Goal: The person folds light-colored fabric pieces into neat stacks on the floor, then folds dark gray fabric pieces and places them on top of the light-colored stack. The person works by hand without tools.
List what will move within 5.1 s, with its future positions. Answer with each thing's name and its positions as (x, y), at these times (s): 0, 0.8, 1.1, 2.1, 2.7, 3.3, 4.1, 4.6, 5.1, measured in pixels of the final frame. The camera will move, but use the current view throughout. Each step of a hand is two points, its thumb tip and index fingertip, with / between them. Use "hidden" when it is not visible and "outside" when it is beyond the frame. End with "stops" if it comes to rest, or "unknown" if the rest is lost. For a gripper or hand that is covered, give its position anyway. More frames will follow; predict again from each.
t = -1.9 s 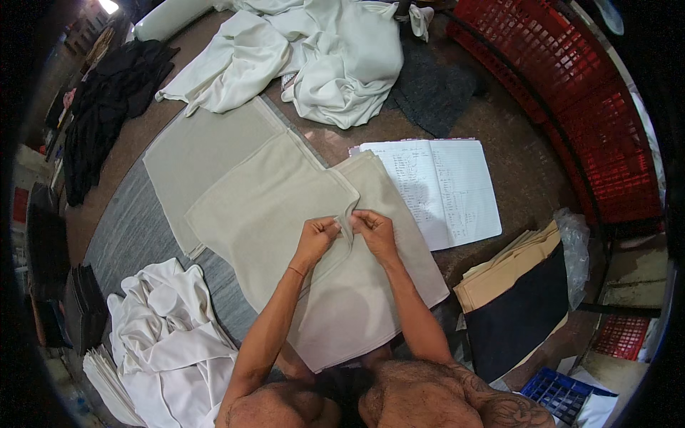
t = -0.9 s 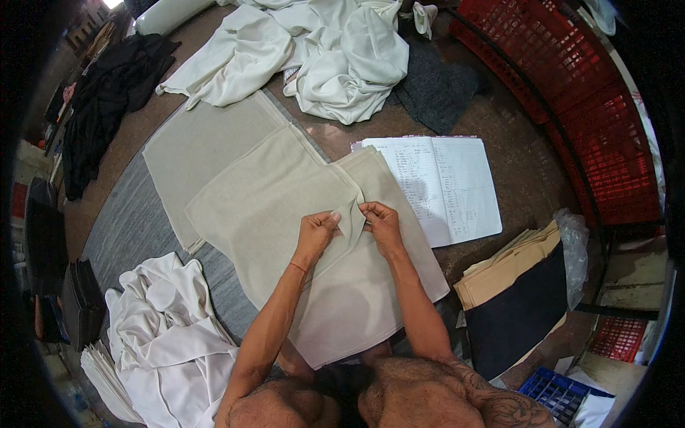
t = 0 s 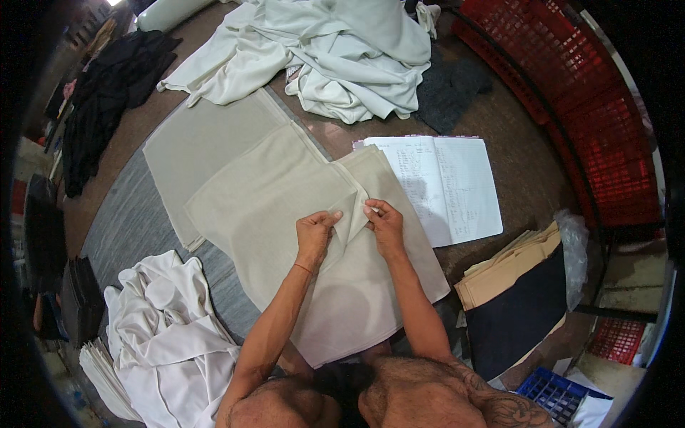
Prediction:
bunch of beige fabric squares: (272, 214) (271, 214) (272, 214) (272, 214) (273, 215) (272, 214) (271, 215) (254, 202) (137, 139)
left hand: (339, 213)/(335, 224) (337, 212)/(336, 205) (343, 212)/(346, 212) (352, 216)/(352, 217) (328, 207)/(326, 208) (294, 180)/(293, 186) (346, 198)/(347, 198) (266, 259)/(259, 243) unknown
right hand: (363, 207)/(364, 203) (362, 208)/(363, 203) (361, 214)/(357, 207) (362, 210)/(364, 204) (365, 207)/(370, 201) (368, 205)/(376, 196) (358, 207)/(354, 186) (306, 142)/(302, 130) unknown

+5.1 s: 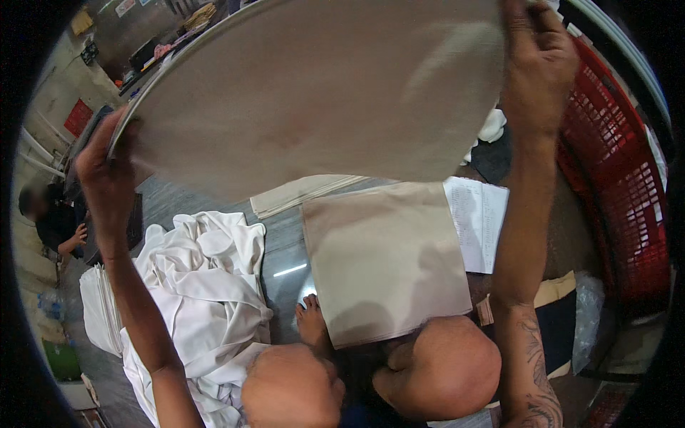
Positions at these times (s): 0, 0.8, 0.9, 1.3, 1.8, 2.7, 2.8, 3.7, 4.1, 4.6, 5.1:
bunch of beige fabric squares: (321, 96) (386, 206) (383, 229) (378, 263) stops
bunch of beige fabric squares: (300, 193) (300, 193) (300, 193) (300, 193) (300, 193) (326, 128) (325, 128) (312, 139) (314, 135) (317, 137) (320, 141)
left hand: (134, 134)/(135, 109) (253, 267)/(267, 256) (296, 308)/(308, 299) (338, 263)/(341, 260) (370, 170)/(365, 164) (356, 161)/(355, 165) (355, 159)/(355, 164) (333, 155)/(339, 159) (336, 154)/(341, 160) (372, 181)/(363, 163) (366, 176)/(360, 164)
right hand: outside (541, 212)/(540, 200) (513, 266)/(513, 257) (469, 251)/(467, 243) (386, 155)/(383, 152) (387, 160)/(382, 155) (389, 158)/(384, 154) (385, 164)/(380, 157) (375, 166)/(376, 160) (381, 168)/(385, 166) (376, 164)/(380, 163)

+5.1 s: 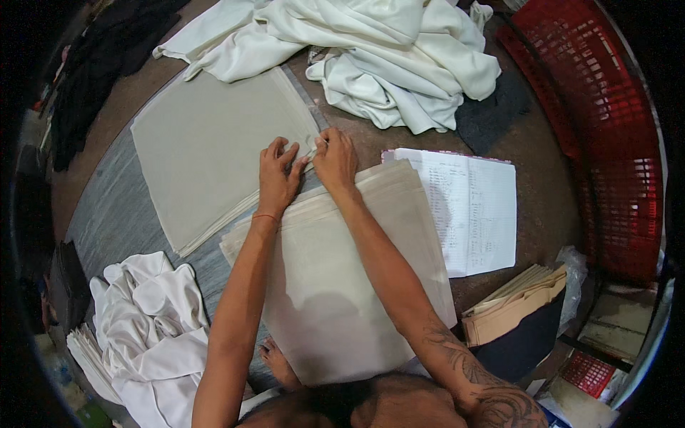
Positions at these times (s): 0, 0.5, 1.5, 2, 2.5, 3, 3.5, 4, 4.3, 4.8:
left hand: (307, 163)/(297, 145) (305, 160)/(298, 146) (302, 151)/(296, 146) (294, 150)/(291, 148) (309, 165)/(303, 152) (351, 220)/(340, 197) (351, 220)/(340, 197) (324, 188)/(321, 177) (310, 157)/(301, 146) (298, 149)/(296, 148)
right hand: (320, 141)/(326, 138) (328, 141)/(333, 132) (328, 145)/(327, 138) (327, 143)/(326, 137) (394, 159)/(395, 154) (405, 216)/(413, 205) (406, 211)/(415, 207) (400, 199)/(407, 192) (332, 140)/(331, 134) (328, 136)/(328, 132)

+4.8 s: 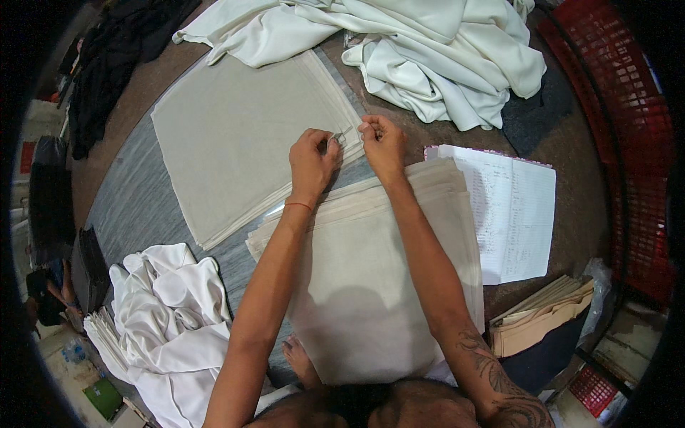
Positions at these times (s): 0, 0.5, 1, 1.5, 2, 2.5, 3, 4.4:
left hand: (332, 140)/(330, 138) (323, 146)/(327, 137) (324, 137)/(322, 134) (325, 136)/(324, 137) (314, 129)/(313, 128) (301, 126)/(284, 122) (289, 138)/(294, 134) (296, 137)/(301, 131)
right hand: (365, 126)/(365, 121) (360, 136)/(352, 131) (359, 138)/(351, 133) (342, 133)/(348, 134) (344, 131)/(350, 134) (355, 114)/(357, 118) (342, 130)/(352, 125) (341, 127)/(350, 118)

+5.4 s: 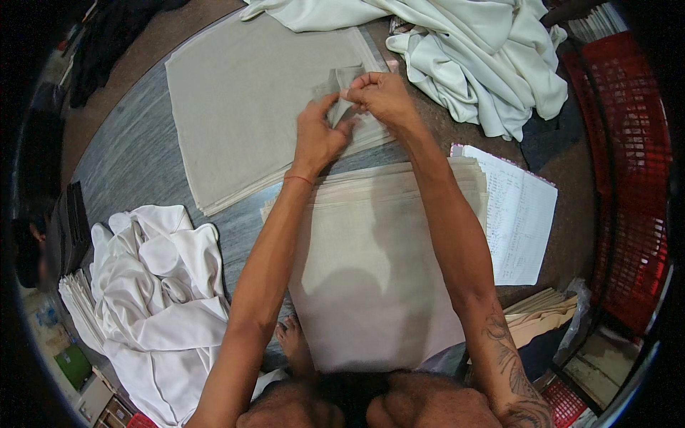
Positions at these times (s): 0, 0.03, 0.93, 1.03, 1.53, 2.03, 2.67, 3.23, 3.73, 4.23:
bunch of beige fabric squares: (262, 107) (261, 106) (239, 86) (245, 73) hidden (361, 416) (433, 291) (389, 261) stops
left hand: (348, 107)/(338, 103) (340, 103)/(332, 100) (254, 130)/(244, 99) (206, 144)/(203, 124) unknown
right hand: (347, 89)/(352, 92) (349, 86)/(354, 88) (311, 53)/(327, 47) (310, 30)/(325, 26) unknown

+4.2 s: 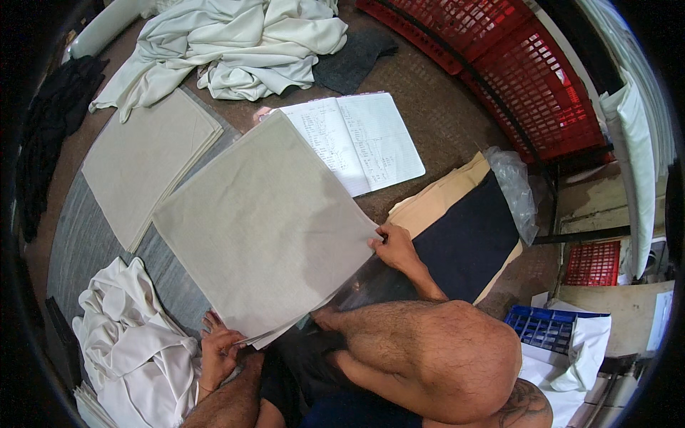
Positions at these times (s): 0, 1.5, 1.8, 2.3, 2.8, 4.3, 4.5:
left hand: (238, 348)/(243, 341) (248, 354)/(249, 351) (231, 320)/(232, 315) (196, 256)/(173, 247) (191, 146)/(191, 138) (189, 138)/(192, 147) (175, 146)/(173, 146)
right hand: (371, 241)/(379, 233) (381, 236)/(384, 225) (359, 221)/(364, 210) (278, 214)/(278, 184) (227, 140)/(227, 135) (212, 135)/(217, 126) (204, 131)/(203, 127)

